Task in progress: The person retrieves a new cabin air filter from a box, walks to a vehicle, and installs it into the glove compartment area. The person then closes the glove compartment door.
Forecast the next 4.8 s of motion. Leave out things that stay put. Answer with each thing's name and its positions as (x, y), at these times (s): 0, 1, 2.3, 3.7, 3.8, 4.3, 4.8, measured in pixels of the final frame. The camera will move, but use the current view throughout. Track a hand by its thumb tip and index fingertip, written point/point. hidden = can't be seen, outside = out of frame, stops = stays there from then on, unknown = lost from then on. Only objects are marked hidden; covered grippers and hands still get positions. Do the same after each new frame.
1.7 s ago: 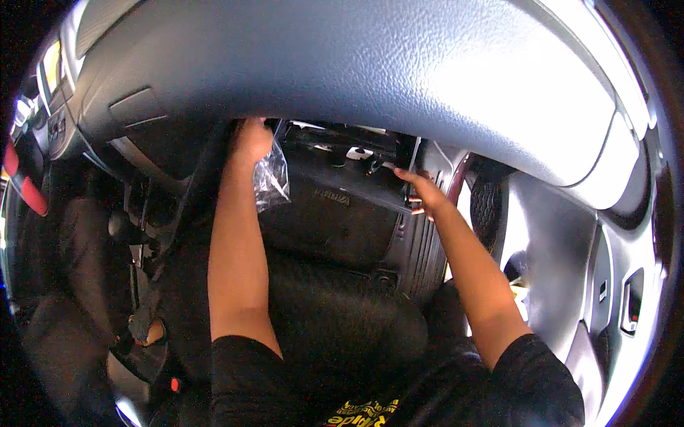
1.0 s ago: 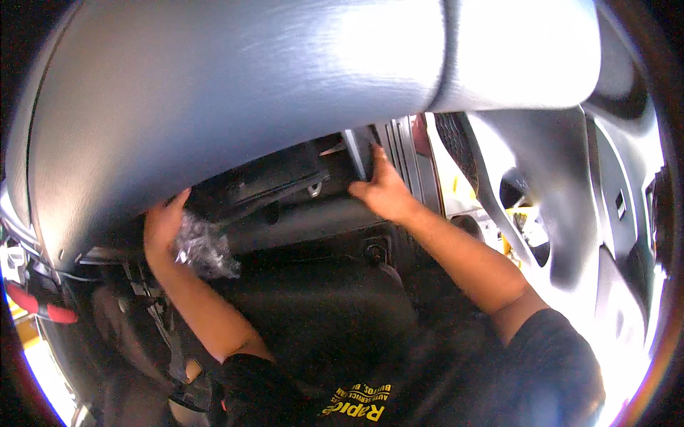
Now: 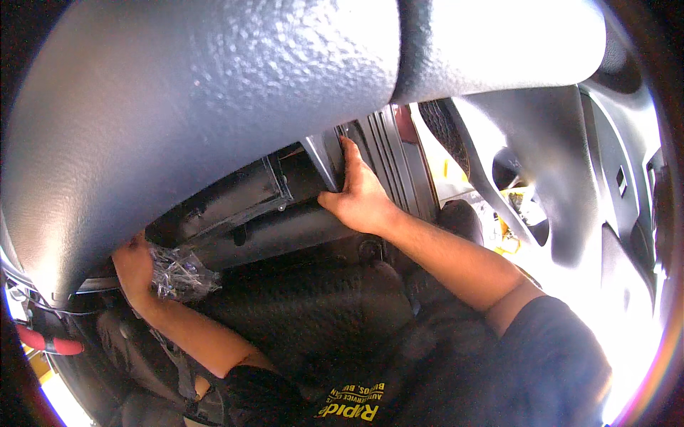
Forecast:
dark gray glove box: (251, 213) (243, 222) (244, 206) (229, 196) (218, 199) (183, 212) (207, 214)
clear plastic bag: (183, 274) (177, 282) (189, 261) (239, 300) (233, 294) (221, 296) (207, 316)
small black plastic stopper clip: hidden hidden hidden hidden (327, 192) (303, 225) (239, 320)
left hand: (138, 230)/(133, 224) (135, 235)/(130, 230) (138, 200)/(135, 215) (231, 222)/(186, 192) (229, 222)/(185, 187) (208, 218)/(169, 183) (213, 231)/(178, 196)
right hand: (326, 194)/(348, 137) (323, 197)/(346, 139) (328, 176)/(339, 129) (354, 171)/(349, 158) (336, 206)/(331, 194) (336, 201)/(331, 197) (245, 328)/(214, 312)

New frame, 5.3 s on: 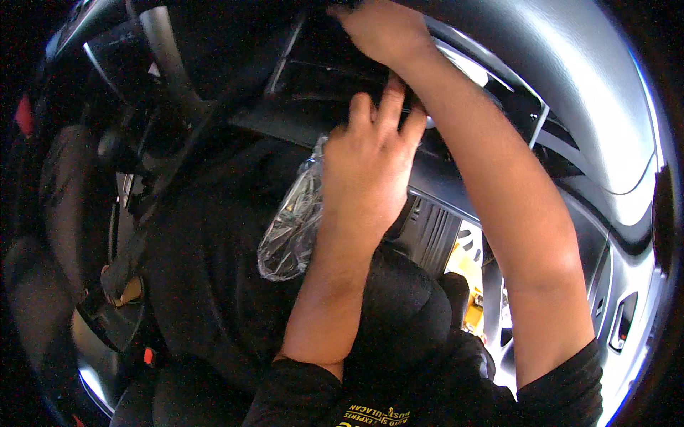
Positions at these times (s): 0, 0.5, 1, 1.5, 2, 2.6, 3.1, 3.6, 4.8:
dark gray glove box: (390, 112) (359, 99) (366, 91) (356, 95) (354, 101) (380, 122) (378, 121) (392, 132) (382, 159)
clear plastic bag: (293, 222) (298, 215) (314, 203) (305, 209) (300, 212) (283, 226) (280, 225) (276, 229) (268, 249)
small black plastic stopper clip: (342, 5) (345, 4) (359, 3) (348, 0) (343, 5) (320, 6) (311, 6) (299, 20) hidden
left hand: (386, 150)/(406, 107) (392, 143)/(410, 104) (410, 134)/(417, 102) (402, 136)/(413, 100) (395, 142)/(411, 103) (382, 151)/(399, 108) (376, 154)/(397, 107) (374, 151)/(391, 107) (358, 175)/(372, 115)
right hand: (328, 16)/(341, 15) (337, 20)/(348, 20) (354, 11)/(350, 5) (345, 7)/(354, 2) (347, 17)/(346, 12) (320, 2)/outside outside (300, 24)/(302, 21) (287, 18)/(298, 10)

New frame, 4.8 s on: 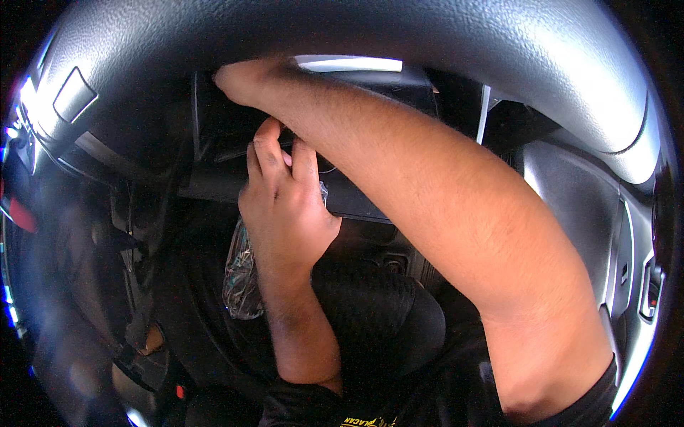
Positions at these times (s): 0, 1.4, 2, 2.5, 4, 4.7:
dark gray glove box: (333, 171) (329, 159) (310, 128) (313, 128) (311, 125) (304, 119)
clear plastic bag: (244, 272) (239, 271) (300, 245) (306, 244) (307, 243) (300, 233)
small black plastic stopper clip: hidden hidden (279, 34) (281, 32) (278, 24) (276, 14)
left hand: (318, 189)/(307, 134) (314, 175)/(307, 131) (359, 155)/(348, 121) (365, 150)/(354, 118) (364, 152)/(350, 116) (361, 143)/(345, 109)
right hand: (222, 63)/(235, 47) (213, 62)/(228, 44) (262, 55)/(266, 33) (270, 44)/(269, 26) (263, 39)/(269, 23) (267, 32)/(276, 17)

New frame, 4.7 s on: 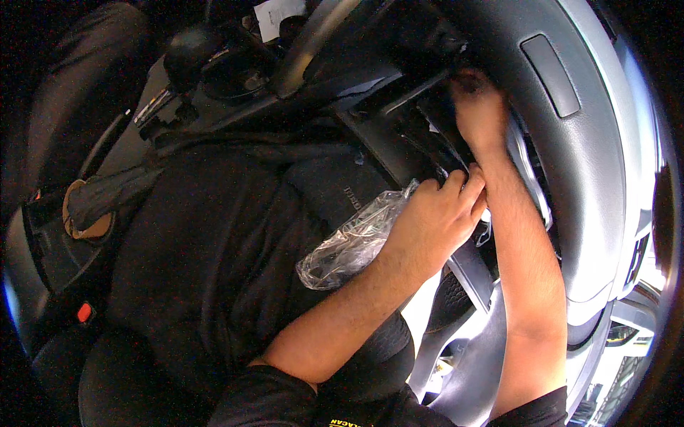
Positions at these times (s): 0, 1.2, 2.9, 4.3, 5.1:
dark gray glove box: (438, 169) (451, 156) (445, 152) (485, 228) (485, 228)
clear plastic bag: (351, 241) (367, 214) (366, 212) (466, 368) (425, 382)
left hand: (463, 218)/(473, 192) (488, 203)/(490, 187) (484, 201)/(487, 185) (468, 384)/(484, 353) (299, 244)/(300, 234)
right hand: (451, 83)/(459, 79) (464, 69)/(466, 67) (454, 72)/(461, 72) (463, 349)/(455, 339) (426, 374)/(438, 363)

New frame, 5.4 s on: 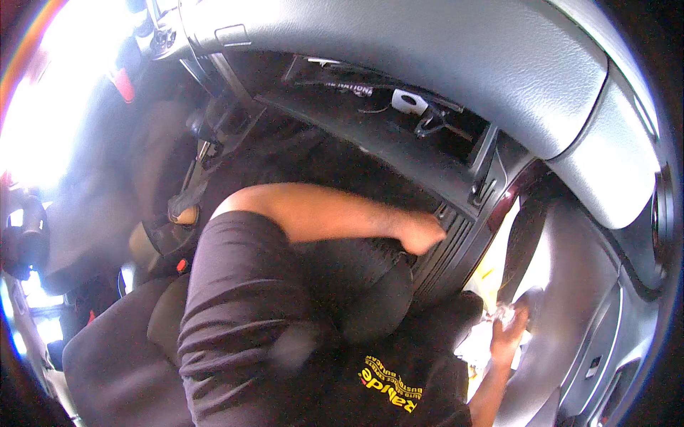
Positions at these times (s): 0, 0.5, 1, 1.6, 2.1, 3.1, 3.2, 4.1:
dark gray glove box: (374, 123) (374, 123) (363, 114) (390, 123) (397, 120) (403, 113) (404, 113) (367, 108)
clear plastic bag: (486, 333) (482, 308) (451, 272) (438, 263) (437, 262) (433, 258) (434, 257) (454, 248)
small black plastic stopper clip: hidden (473, 210) (455, 143) hidden hidden hidden hidden hidden
left hand: (416, 242)/(426, 240) (454, 223)/(477, 196) (447, 154)/(466, 131) (472, 83)/(471, 64) (480, 71)/(477, 49) (485, 55)/(479, 70) (485, 54)/(482, 68) (490, 44)/(480, 13)
right hand: (494, 322)/(506, 307) (470, 297)/(502, 250) (455, 230)/(497, 192) (445, 208)/(475, 184) (440, 201)/(470, 179) (434, 196)/(474, 173) (436, 195)/(475, 172) (463, 199)/(484, 183)

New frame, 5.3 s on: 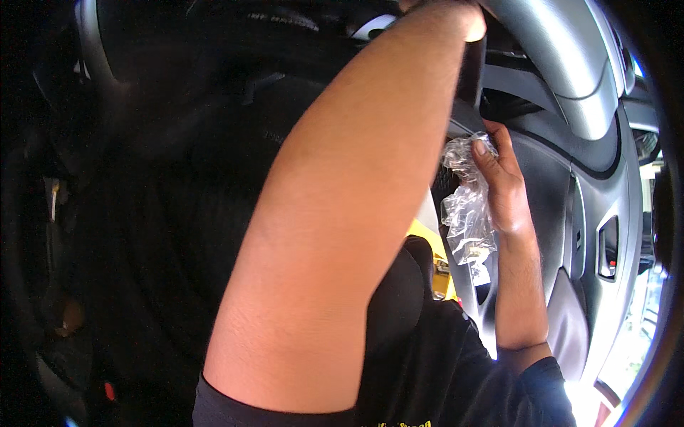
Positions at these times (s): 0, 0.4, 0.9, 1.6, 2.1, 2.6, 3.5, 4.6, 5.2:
dark gray glove box: (315, 56) (357, 61) (396, 61) (402, 63) (396, 61) (395, 64) (387, 65) (419, 48) (313, 34)
clear plastic bag: (468, 205) (456, 205) (456, 202) (444, 204) (447, 203) (447, 205) (443, 199) (439, 174) (441, 155)
left hand: (485, 7)/outside (481, 10)/(468, 3) (484, 20)/(475, 29) (463, 19)/(457, 29) (470, 21)/(465, 31) (458, 21)/(450, 12) (457, 20)/(446, 7) (328, 45)/(265, 26) outside/(157, 19)
right hand: (475, 141)/(469, 128) (457, 140)/(458, 125) (458, 140)/(460, 124) (446, 143)/(457, 121) (451, 142)/(453, 123) (448, 141)/(452, 123) (451, 137)/(451, 119) (453, 101)/(445, 86) (476, 101)/(465, 101)

